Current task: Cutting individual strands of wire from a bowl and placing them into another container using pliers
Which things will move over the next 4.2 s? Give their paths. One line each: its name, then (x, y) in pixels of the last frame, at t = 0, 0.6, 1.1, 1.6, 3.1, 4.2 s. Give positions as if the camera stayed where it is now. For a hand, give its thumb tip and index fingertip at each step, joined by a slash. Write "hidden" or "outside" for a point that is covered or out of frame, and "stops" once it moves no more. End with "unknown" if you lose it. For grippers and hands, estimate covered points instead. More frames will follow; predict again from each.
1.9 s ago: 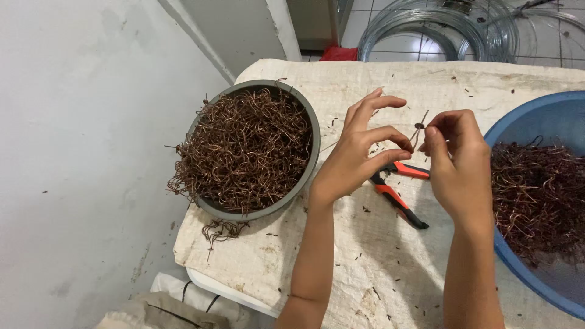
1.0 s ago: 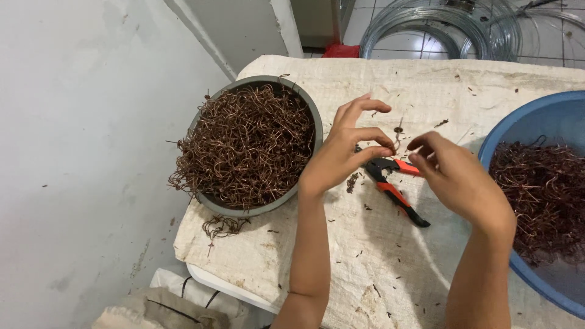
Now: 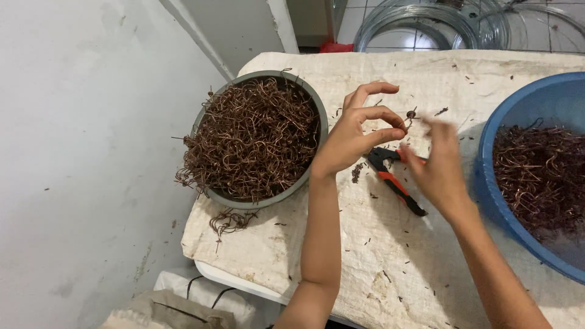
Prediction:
orange and black cutting pliers: (391, 169) (391, 169) (391, 169) (391, 169) (400, 148) (397, 151)
bent copper wire strand: (410, 118) (407, 123) (403, 115) (395, 121) (377, 103) (377, 105)
left hand: (406, 138)/(404, 129) (398, 126)/(396, 106) (397, 101)/(391, 97) (397, 103)/(391, 105) (376, 96)/(370, 102) (375, 99)/(369, 105)
right hand: (403, 146)/(421, 117) (423, 118)/(413, 127) (417, 127)/(416, 130) (401, 136)/(403, 134) (400, 191)/(402, 155) (401, 190)/(394, 159)

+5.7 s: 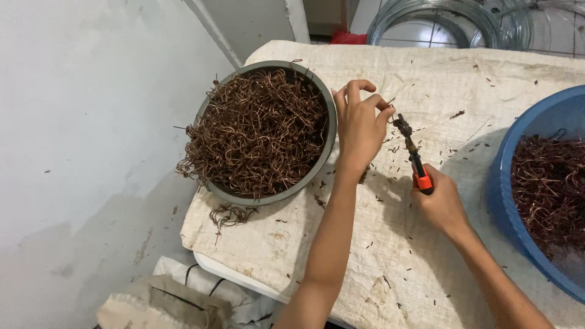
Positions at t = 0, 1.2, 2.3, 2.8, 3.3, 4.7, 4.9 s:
orange and black cutting pliers: (416, 161) (404, 170) stops
bent copper wire strand: (393, 113) (421, 123) hidden hidden hidden hidden hidden
left hand: (392, 111)/(384, 113) (416, 107)/(406, 108) (373, 140)/(380, 130) (307, 129)/(307, 121) (300, 135)/(308, 124) (305, 124)/(313, 110) (301, 125)/(312, 114)
right hand: (416, 193)/(417, 186) (421, 148)/(439, 131) (400, 128)/(378, 110) (330, 143)/(324, 133) (315, 145)/(318, 137) (317, 137)/(322, 137) (325, 128)/(325, 128)

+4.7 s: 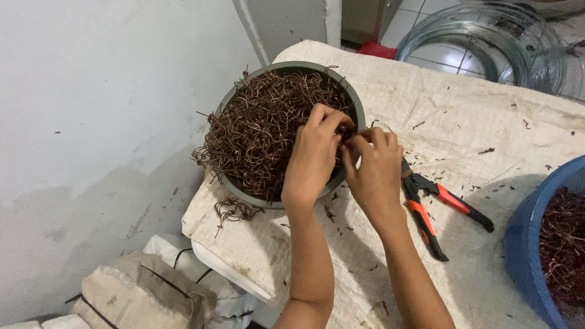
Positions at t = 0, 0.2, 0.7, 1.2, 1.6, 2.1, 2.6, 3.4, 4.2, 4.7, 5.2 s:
bent copper wire strand: hidden hidden hidden hidden hidden hidden (337, 148) (347, 161) (471, 172) (486, 182) (487, 181)
left hand: (338, 135)/(350, 122) (334, 135)/(347, 126) (327, 124)/(343, 116) (336, 129)/(351, 123) (327, 126)/(338, 120) (337, 128)/(341, 125) (330, 142)/(337, 129) (329, 140)/(334, 128) (466, 185)/(465, 175) (480, 185)/(480, 175) (486, 176)/(485, 169)
right hand: (344, 149)/(349, 150) (354, 141)/(354, 142) (360, 151)/(340, 145) (329, 161)/(332, 153) (329, 155)/(331, 156) (338, 151)/(335, 151) (340, 152)/(340, 149) (350, 161)/(343, 158) (473, 171)/(469, 169) (492, 177)/(486, 177) (494, 181)/(485, 183)

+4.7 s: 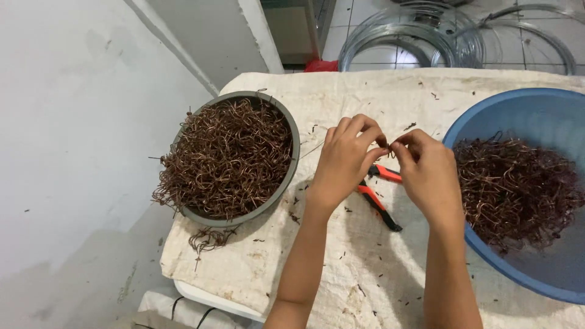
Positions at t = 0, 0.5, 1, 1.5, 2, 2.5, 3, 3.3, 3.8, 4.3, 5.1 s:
bent copper wire strand: (389, 150) (387, 149) (379, 144) (385, 144) (383, 143) (377, 146) (379, 142) (379, 143) (385, 144) (373, 143) (370, 139)
left hand: (384, 154)/(381, 146) (383, 145)/(380, 139) (374, 142)/(372, 136) (380, 150)/(382, 149) (376, 138)/(381, 133) (372, 141)/(370, 142) (380, 151)/(369, 142) (375, 144)/(368, 139) (385, 146)/(377, 144) (371, 143)/(365, 141) (364, 136)/(359, 134)
right hand: (393, 145)/(392, 146) (392, 147)/(389, 151) (385, 147)/(383, 148) (394, 142)/(391, 145) (381, 149)/(380, 157) (382, 148)/(380, 154) (390, 144)/(389, 152) (387, 148)/(387, 155) (388, 145)/(388, 152) (373, 155)/(370, 147) (372, 154)/(370, 152)

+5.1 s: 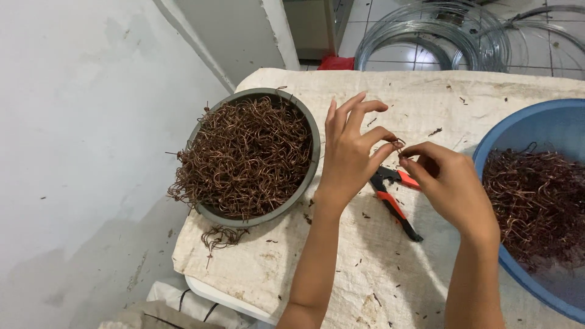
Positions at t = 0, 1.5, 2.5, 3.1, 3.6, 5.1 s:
orange and black cutting pliers: (388, 188) (388, 188) (388, 188) (388, 188) (391, 186) (396, 166)
bent copper wire strand: (400, 148) (415, 146) (408, 148) (390, 143) (379, 137) (368, 129)
left hand: (395, 144)/(390, 142) (405, 140)/(401, 142) (404, 147)/(396, 163) (383, 139)/(378, 156) (373, 136)/(364, 150) (361, 133)/(356, 151)
right hand: (402, 163)/(399, 161) (426, 144)/(424, 145) (418, 148)/(420, 146) (416, 148)/(412, 146) (388, 219)/(422, 180) (393, 199)/(408, 164)

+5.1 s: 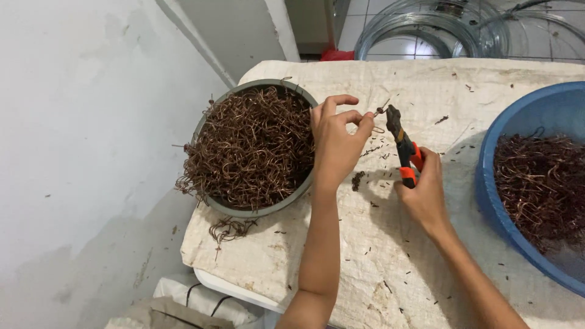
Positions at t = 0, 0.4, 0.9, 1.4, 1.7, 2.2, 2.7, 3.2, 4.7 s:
orange and black cutting pliers: (405, 154) (405, 152) (402, 158) (405, 158) (411, 160) (409, 157) (415, 157) (418, 153) (405, 177)
bent copper wire strand: (378, 114) (384, 118) (382, 120) (387, 122) (396, 126) (395, 122) (405, 123) (401, 123) (425, 136)
left hand: (372, 118)/(367, 137) (381, 122)/(374, 140) (380, 122)/(377, 141) (382, 125)/(378, 137) (391, 119)/(389, 138) (388, 112)/(385, 134) (402, 113)/(394, 135) (399, 126)/(397, 118) (421, 150)/(420, 135)
right hand: (402, 187)/(416, 151) (399, 186)/(413, 149) (399, 186)/(408, 157) (395, 181)/(411, 151) (403, 182)/(414, 157) (403, 182)/(409, 162) (409, 178)/(415, 164) (413, 184)/(418, 174) (428, 151)/(431, 149)

